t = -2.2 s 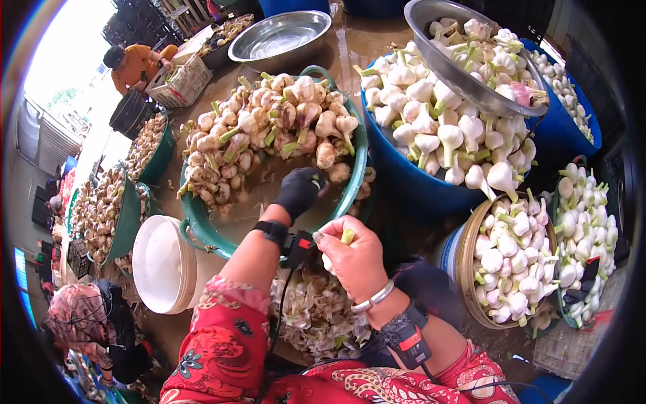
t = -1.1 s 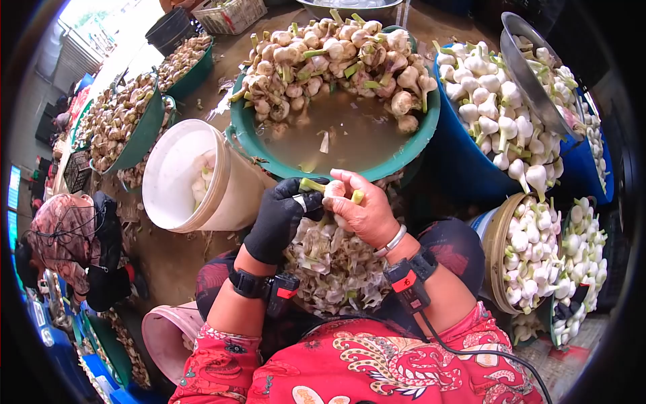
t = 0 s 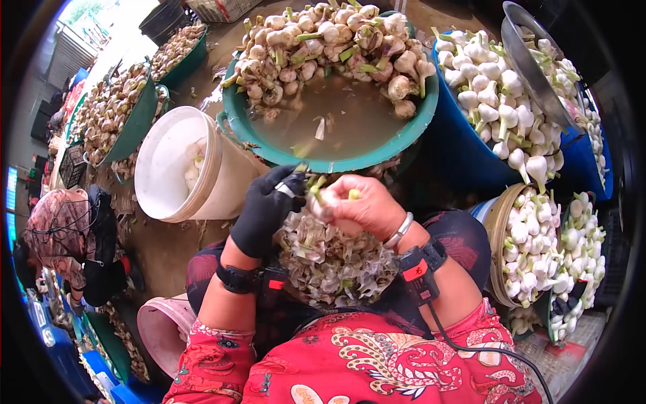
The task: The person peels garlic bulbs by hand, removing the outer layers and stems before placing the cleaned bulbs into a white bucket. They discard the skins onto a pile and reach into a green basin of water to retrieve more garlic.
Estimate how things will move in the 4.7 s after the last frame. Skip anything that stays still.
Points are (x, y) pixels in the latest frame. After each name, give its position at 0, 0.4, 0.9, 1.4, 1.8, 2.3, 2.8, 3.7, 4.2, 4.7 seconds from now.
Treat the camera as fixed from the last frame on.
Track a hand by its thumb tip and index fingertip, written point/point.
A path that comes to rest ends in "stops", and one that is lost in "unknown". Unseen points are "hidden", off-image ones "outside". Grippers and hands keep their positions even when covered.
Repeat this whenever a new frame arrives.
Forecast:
peeled garlic bulb with green stem: (350, 212) (351, 206) (346, 228) (349, 206) (344, 202) (356, 201) (339, 218) (144, 355) hidden hidden
garlic bulb with green stem: (323, 205) (331, 183) (314, 221) (321, 191) (317, 198) (293, 176) (310, 200) (123, 335) hidden hidden
left hand: (302, 185)/(307, 177) (312, 191)/(317, 169) (304, 180)/(308, 160) (315, 201)/(318, 177) (290, 185)/(298, 169) (276, 180)/(283, 160) (286, 181)/(298, 174) (260, 192)/(263, 180) (292, 185)/(291, 167) (284, 50)/(260, 34)
right hand: (324, 208)/(323, 202) (325, 195)/(327, 177) (324, 220)/(314, 200) (322, 197)/(318, 181) (333, 176)/(330, 176) (342, 174)/(328, 174) (313, 221)/(306, 196) (88, 318)/(95, 273) (333, 193)/(324, 182) (375, 132)/(365, 128)

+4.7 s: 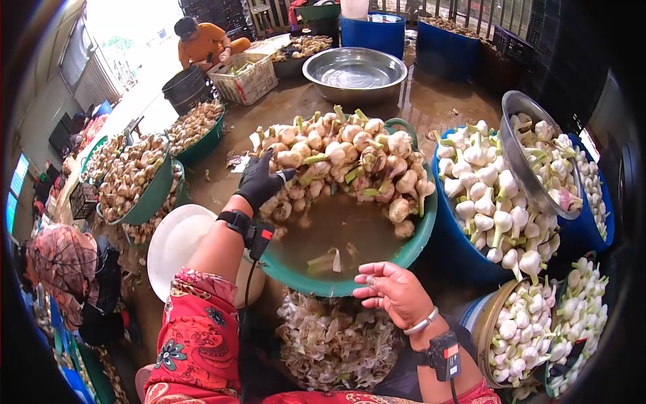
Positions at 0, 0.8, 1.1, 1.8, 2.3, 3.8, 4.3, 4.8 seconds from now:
garlic bulb with green stem: hidden hidden hidden hidden hidden hidden (313, 252) (332, 299)
heap of unpeeled garlic bulbs: (335, 157) (339, 162) (350, 171) (363, 185) (338, 186) (338, 194) stops
left hand: (293, 177)/(271, 153) (311, 164)/(304, 160) (323, 131)/(313, 128) (397, 119)/(396, 111) (361, 216)/(370, 198) (312, 217)/(317, 198) (314, 242)/(318, 231) (308, 295)/(317, 288)
right hand: (369, 279)/(362, 271) (353, 247)/(346, 242) (357, 243)/(349, 238) (380, 226)/(378, 222) (414, 212)/(414, 209) (395, 230)/(391, 225) (361, 288)/(371, 258) (320, 317)/(332, 278)

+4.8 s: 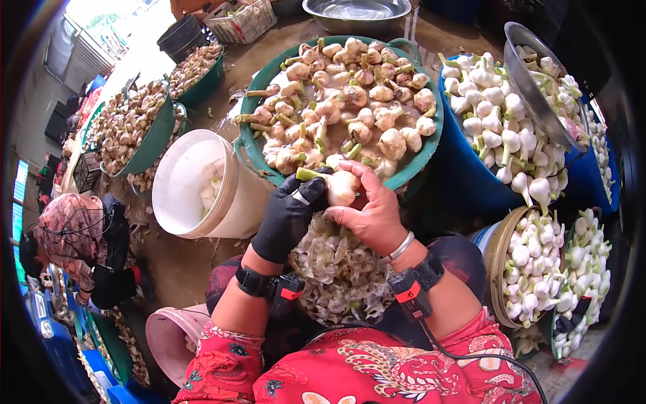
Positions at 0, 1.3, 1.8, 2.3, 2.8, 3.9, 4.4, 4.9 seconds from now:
garlic bulb with green stem: (341, 188) (332, 208) (299, 193) (244, 166) hidden hidden hidden hidden
garlic bulb with green stem: hidden hidden hidden (313, 178) (339, 168) (335, 197) (335, 202) (340, 225)
left hand: (315, 182)/(324, 177) (306, 205)/(310, 194) (278, 181)/(289, 178) (235, 176)/(235, 161) (323, 179)/(330, 164) (307, 192)/(316, 189) (315, 196)/(315, 201) (316, 213)/(318, 208)
right hand: (328, 209)/(341, 164) (333, 203)/(322, 187) (323, 253)/(322, 247) (341, 196)/(347, 206) (370, 177)/(373, 171) (329, 201)/(331, 177) (338, 192)/(334, 179) (346, 202)/(325, 219)

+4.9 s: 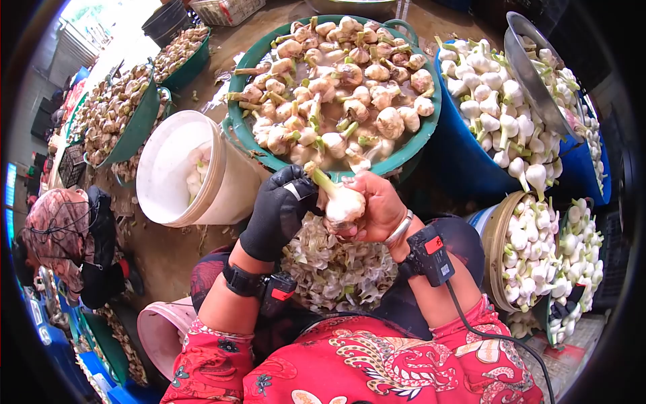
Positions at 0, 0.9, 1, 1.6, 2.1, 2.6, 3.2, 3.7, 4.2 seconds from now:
garlic bulb with green stem: (344, 206) (342, 198) (332, 193) (278, 156) (319, 166) (321, 162) (331, 168) (332, 160) (344, 168)
left hand: (315, 194)/(318, 189) (322, 191)/(325, 178) (317, 182)/(321, 174) (270, 162)/(271, 139) (290, 165)/(307, 159) (297, 169)/(307, 160) (301, 184)/(301, 162) (319, 178)/(314, 162) (329, 191)/(329, 178)
right hand: (348, 181)/(327, 200) (339, 176)/(336, 173) (340, 177)/(339, 173) (345, 223)/(344, 217) (334, 182)/(338, 171) (334, 183)/(336, 184) (346, 183)/(341, 165) (346, 174)/(347, 165) (367, 159)/(365, 163)

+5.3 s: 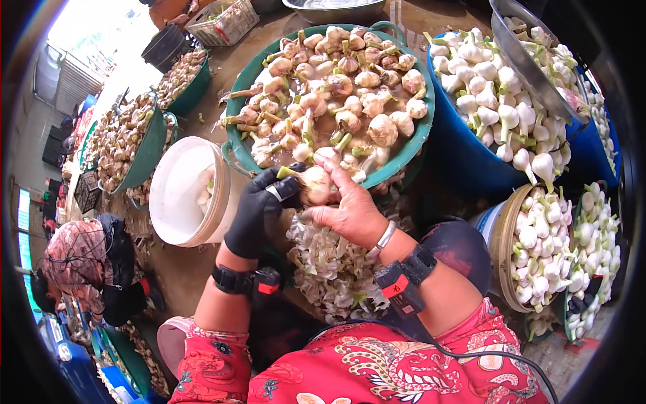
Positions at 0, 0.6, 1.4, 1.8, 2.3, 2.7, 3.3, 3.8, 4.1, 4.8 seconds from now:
garlic bulb with green stem: (315, 185) (322, 197) (326, 217) (326, 197) (300, 189) (318, 196) (334, 190) (286, 180) (301, 185) hidden
left hand: (291, 179)/(300, 166) (297, 201)/(304, 189) (301, 203)/(310, 184) (295, 202)/(302, 177) (284, 196)/(289, 179) (294, 201)/(297, 181) (290, 203)/(285, 169) (266, 176)/(277, 169) (275, 181)/(284, 171) (316, 163)/(309, 155)
right hand: (313, 206)/(319, 162) (329, 183)/(316, 187) (332, 204)/(310, 219) (316, 219)/(327, 169) (331, 207)/(323, 194) (333, 215)/(334, 188) (324, 193)/(330, 170) (325, 233)/(317, 233) (323, 215)/(327, 204) (346, 182)/(348, 178)

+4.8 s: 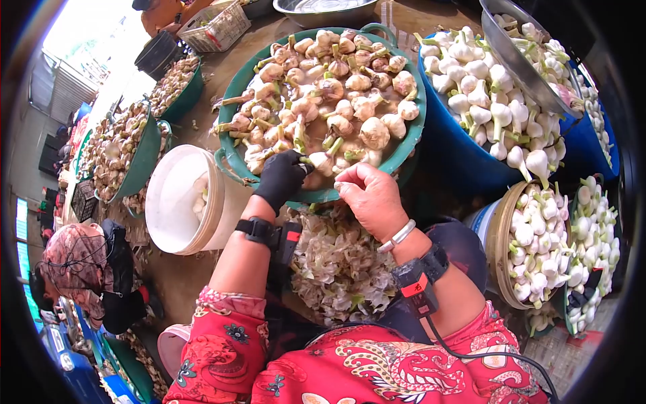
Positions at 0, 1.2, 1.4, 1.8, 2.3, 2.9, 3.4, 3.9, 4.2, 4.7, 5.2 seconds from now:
garlic bulb with green stem: (302, 165) (321, 197) (324, 193) (317, 200) (320, 233) (302, 204) (309, 211) (277, 191) hidden hidden hidden
garlic bulb with green stem: (321, 163) (321, 163) (321, 163) (321, 163) (321, 163) (321, 163) (321, 163) (321, 163) (321, 163) (333, 166) (320, 197)
left hand: (308, 168)/(301, 161) (286, 194)/(297, 180) (289, 194)/(297, 178) (297, 198)/(305, 182) (297, 211)/(303, 194) (280, 200)/(289, 189) (301, 209)/(303, 194) (249, 185)/(259, 178) (183, 178)/(172, 165) (327, 177)/(332, 156) (273, 188)/(279, 174)
right hand: (338, 187)/(339, 183) (318, 200)/(314, 180) (314, 206)/(318, 177) (308, 215)/(311, 181) (321, 214)/(305, 227) (322, 204)/(319, 204) (322, 214)/(320, 208) (335, 232)/(336, 226) (333, 257)/(330, 254) (334, 213)/(336, 197) (312, 213)/(315, 177)

